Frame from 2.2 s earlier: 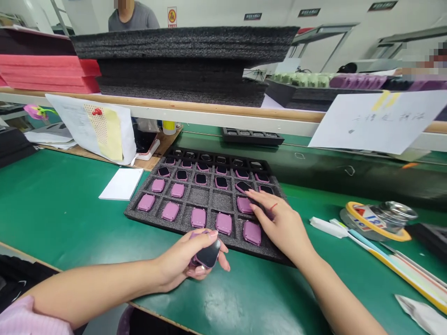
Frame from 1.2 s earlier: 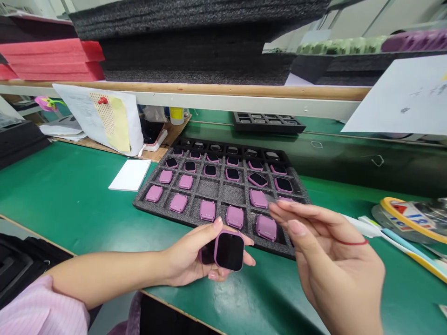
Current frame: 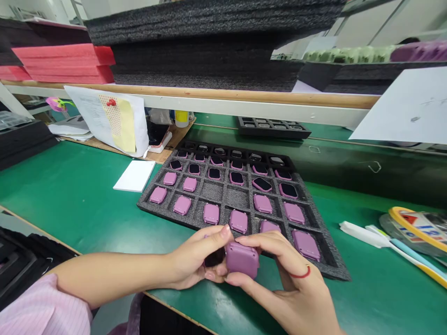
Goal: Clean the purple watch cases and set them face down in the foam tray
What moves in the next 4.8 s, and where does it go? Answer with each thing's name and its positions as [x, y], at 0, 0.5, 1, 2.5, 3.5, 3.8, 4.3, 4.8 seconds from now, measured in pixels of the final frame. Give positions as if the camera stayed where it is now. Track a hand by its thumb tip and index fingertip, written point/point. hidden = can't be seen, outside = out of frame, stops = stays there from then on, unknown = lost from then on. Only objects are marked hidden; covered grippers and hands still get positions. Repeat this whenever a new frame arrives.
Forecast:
purple watch case: [242, 260] [241, 258] [238, 195] stops
purple watch case: [214, 256] [215, 257] [220, 251] [232, 246] [237, 258] [230, 250] [209, 188] [212, 189]
left hand: [235, 223]/[233, 251] [238, 225]/[245, 250] [234, 219]/[235, 253] [230, 215]/[248, 239] [235, 225]/[233, 244] [231, 214]/[237, 242] [238, 225]/[232, 252] [246, 244]/[235, 268]
right hand: [228, 267]/[237, 241] [230, 265]/[233, 230] [239, 195]/[235, 186] [285, 230]/[287, 231] [226, 267]/[232, 236] [229, 261]/[232, 232] [211, 191]/[212, 181] [207, 173]/[207, 166]

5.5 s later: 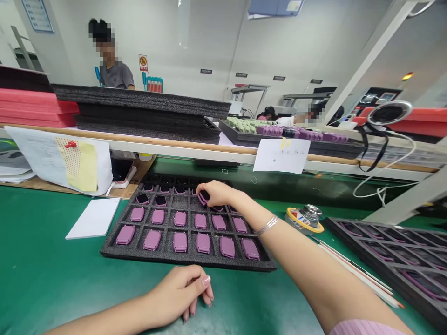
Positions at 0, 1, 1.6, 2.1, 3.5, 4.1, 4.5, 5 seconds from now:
purple watch case: [204, 195] [235, 200] [223, 269] [225, 273] [223, 274] [214, 278] [208, 280] [218, 284]
purple watch case: hidden [231, 200] [212, 266] [215, 268] [213, 269] [203, 271] [198, 273] [207, 278]
purple watch case: hidden [227, 200] [202, 262] [206, 264] [205, 266] [196, 270] [190, 272] [199, 279]
purple watch case: hidden [223, 201] [192, 259] [197, 260] [196, 262] [188, 267] [185, 270] [191, 278]
left hand: [216, 275]/[209, 296] [218, 276]/[211, 294] [195, 246]/[213, 261] [197, 249]/[214, 265] [208, 262]/[215, 266] [224, 301]/[216, 283] [226, 302]/[222, 271] [222, 309]/[221, 270]
right hand: [201, 203]/[199, 195] [223, 207]/[223, 198] [200, 274]/[202, 232] [202, 281]/[208, 229] [199, 284]/[206, 229] [195, 297]/[194, 245] [200, 266]/[185, 261] [229, 232]/[205, 235]

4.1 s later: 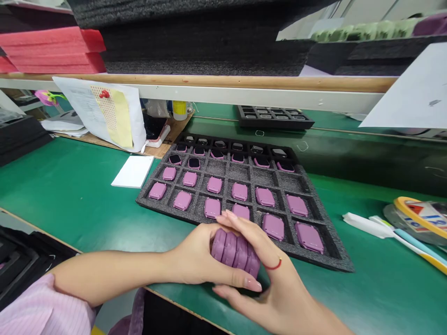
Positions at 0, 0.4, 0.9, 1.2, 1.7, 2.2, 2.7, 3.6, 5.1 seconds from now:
purple watch case: [252, 262] [243, 260] [255, 266] [252, 258] [256, 260] [265, 257] [266, 259] [269, 259] [254, 267]
purple watch case: [241, 254] [233, 253] [243, 261] [240, 254] [245, 256] [252, 252] [253, 254] [256, 254] [241, 263]
purple watch case: [230, 249] [222, 250] [230, 258] [228, 252] [233, 255] [240, 246] [241, 246] [243, 247] [227, 260]
purple watch case: [219, 245] [215, 248] [218, 255] [216, 250] [220, 257] [227, 242] [227, 242] [230, 241] [215, 257]
left hand: [262, 288]/[252, 263] [264, 288]/[263, 252] [257, 293]/[262, 252] [257, 287]/[260, 243] [259, 282]/[264, 252] [270, 296]/[263, 244] [255, 259]/[251, 238] [251, 259]/[250, 235] [257, 302]/[249, 246]
right hand: [223, 268]/[229, 217] [234, 241]/[214, 231] [286, 211]/[243, 207] [266, 213]/[231, 211] [225, 267]/[228, 203] [224, 257]/[253, 196] [226, 255]/[255, 198] [225, 255]/[253, 195] [292, 248]/[268, 196]

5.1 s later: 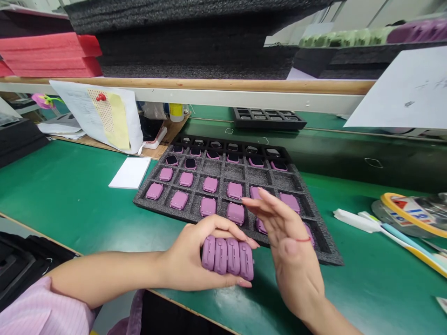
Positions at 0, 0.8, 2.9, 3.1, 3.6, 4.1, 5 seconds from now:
purple watch case: [246, 262] [250, 255] [235, 242] [232, 243] [236, 239] [281, 172] [279, 180]
purple watch case: [233, 258] [239, 253] [218, 243] [220, 244] [217, 248] [221, 245] [220, 239]
purple watch case: [221, 256] [229, 250] [210, 242] [211, 241] [209, 243] [211, 241] [207, 241]
purple watch case: [209, 253] [217, 251] [202, 238] [203, 238] [201, 238] [202, 237] [199, 243]
left hand: [248, 294]/[241, 242] [247, 287]/[249, 222] [223, 226]/[240, 230] [226, 228]/[236, 229] [222, 219]/[244, 235] [233, 232]/[236, 231] [219, 210]/[232, 235]
right hand: [280, 242]/[258, 193] [213, 264]/[237, 196] unknown

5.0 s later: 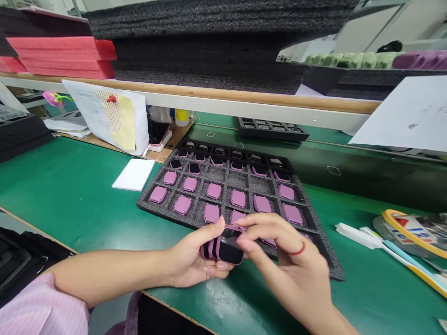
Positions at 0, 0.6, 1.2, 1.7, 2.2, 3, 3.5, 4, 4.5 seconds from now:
purple watch case: [230, 248] [235, 254] [234, 248] [236, 255] [252, 191] [261, 185] stops
purple watch case: [213, 248] [216, 252] [216, 251] [217, 254] [219, 251] [228, 245] [235, 254] stops
purple watch case: [205, 249] [207, 253] [208, 252] [208, 254] [209, 246] [209, 249] [213, 255] stops
clear protective film: [234, 244] [267, 229] [235, 246] hidden hidden hidden hidden hidden hidden
left hand: [227, 218]/[238, 244] [229, 222]/[253, 248] [231, 222]/[242, 247] [233, 222]/[243, 250] [242, 238]/[229, 241] [229, 216]/[238, 246] [234, 221]/[254, 248] stops
right hand: [241, 235]/[242, 243] [279, 248]/[279, 242] [241, 270]/[232, 254] [234, 265]/[240, 232] [253, 179]/[253, 182] [230, 255]/[235, 257] [305, 219]/[301, 230] [283, 279]/[264, 258] [256, 289]/[234, 275]

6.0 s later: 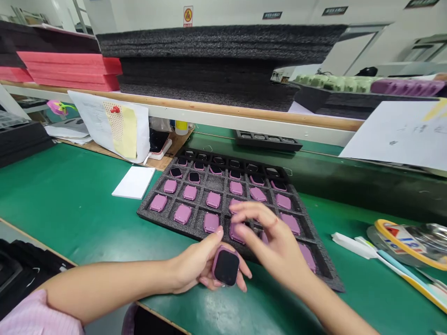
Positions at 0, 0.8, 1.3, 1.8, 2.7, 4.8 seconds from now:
purple watch case: [226, 266] [233, 259] [233, 260] [233, 257] [229, 231] hidden
purple watch case: [194, 178] [194, 178] [194, 178] [194, 178] [194, 178] [192, 152]
purple watch case: [176, 173] [176, 173] [176, 173] [176, 173] [176, 173] [192, 159]
clear protective film: hidden [269, 240] [245, 250] [235, 255] hidden hidden
left hand: [231, 224]/[243, 272] [236, 225]/[256, 259] [235, 226]/[249, 260] [235, 225]/[249, 260] [220, 212]/[226, 244] unknown
right hand: [235, 223]/[233, 221] [291, 228]/[288, 237] [269, 277]/[258, 263] [237, 284]/[232, 271] [226, 234]/[225, 215] [188, 161]/[189, 158]

